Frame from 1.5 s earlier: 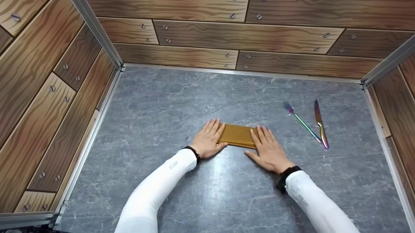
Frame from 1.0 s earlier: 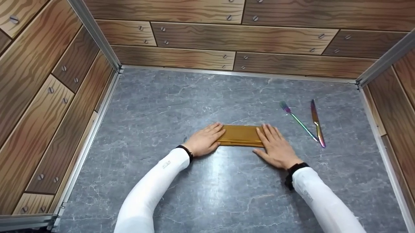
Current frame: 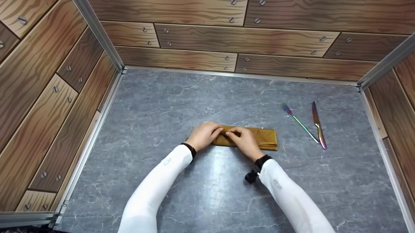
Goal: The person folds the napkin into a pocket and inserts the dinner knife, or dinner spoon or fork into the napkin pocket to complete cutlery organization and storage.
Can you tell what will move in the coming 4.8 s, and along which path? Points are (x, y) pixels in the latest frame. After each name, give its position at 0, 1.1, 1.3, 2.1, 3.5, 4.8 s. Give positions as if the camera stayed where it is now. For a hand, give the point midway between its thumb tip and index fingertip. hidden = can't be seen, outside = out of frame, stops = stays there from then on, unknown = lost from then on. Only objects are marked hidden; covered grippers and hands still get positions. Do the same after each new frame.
left hand: (229, 132) (223, 135) stops

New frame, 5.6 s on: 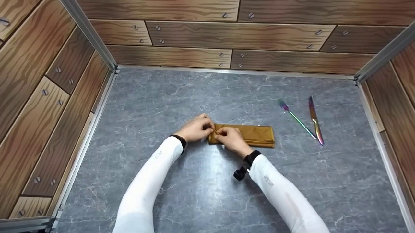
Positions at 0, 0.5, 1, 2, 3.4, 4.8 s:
left hand: (219, 133) (219, 132) (220, 133) (220, 133) (230, 132) (215, 139)
right hand: (221, 138) (219, 140) (219, 141) (233, 139) (252, 136) (266, 143)

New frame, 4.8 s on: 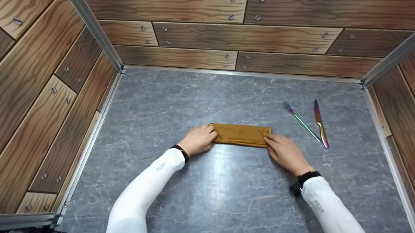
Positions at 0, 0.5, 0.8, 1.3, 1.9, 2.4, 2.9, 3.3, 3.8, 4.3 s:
left hand: (219, 141) (220, 134) (219, 137) (219, 135) (215, 127) (228, 139) unknown
right hand: (270, 145) (269, 144) (272, 143) (273, 143) (272, 134) (261, 143) (260, 145) (261, 145) (260, 150) (263, 137)

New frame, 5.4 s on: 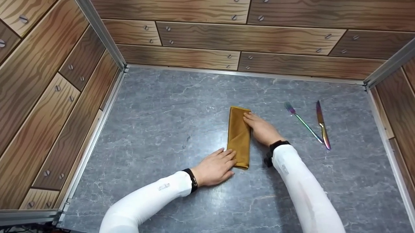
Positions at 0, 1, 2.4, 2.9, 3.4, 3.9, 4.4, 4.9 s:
iridescent fork: (303, 122) (303, 122) (296, 126) (290, 129) (269, 125) (253, 125) (249, 121) (243, 110)
left hand: (241, 168) (242, 167) (278, 164) (277, 158) (269, 144) (258, 149) (248, 156) (241, 175)
right hand: (254, 125) (275, 126) (298, 128) (292, 129) (273, 121) (258, 121) (254, 117) (250, 108)

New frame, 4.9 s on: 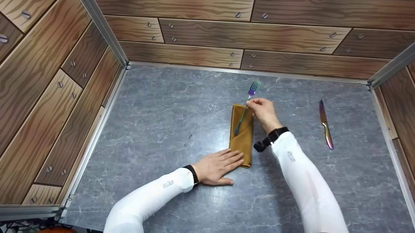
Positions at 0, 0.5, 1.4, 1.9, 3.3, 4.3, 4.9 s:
iridescent fork: (245, 109) (239, 121) (239, 133) (238, 134) (237, 129) stops
iridescent dinner knife: (326, 124) (326, 124) (326, 124) (326, 124) (325, 124) (325, 124) (311, 121)
right hand: (252, 106) (245, 119) (244, 134) (245, 134) (333, 126) (328, 136) (315, 132)

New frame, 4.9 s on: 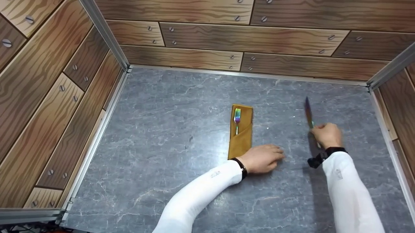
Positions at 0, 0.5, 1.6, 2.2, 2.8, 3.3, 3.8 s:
iridescent dinner knife: (311, 123) (281, 111) (264, 118) (268, 110) (256, 101) (252, 108) (246, 120)
left hand: (285, 160) (277, 139) (267, 145) (250, 165) (248, 172) (247, 172) unknown
right hand: (315, 134) (282, 122) (268, 122) (272, 112) (261, 105) (256, 111) (252, 124)

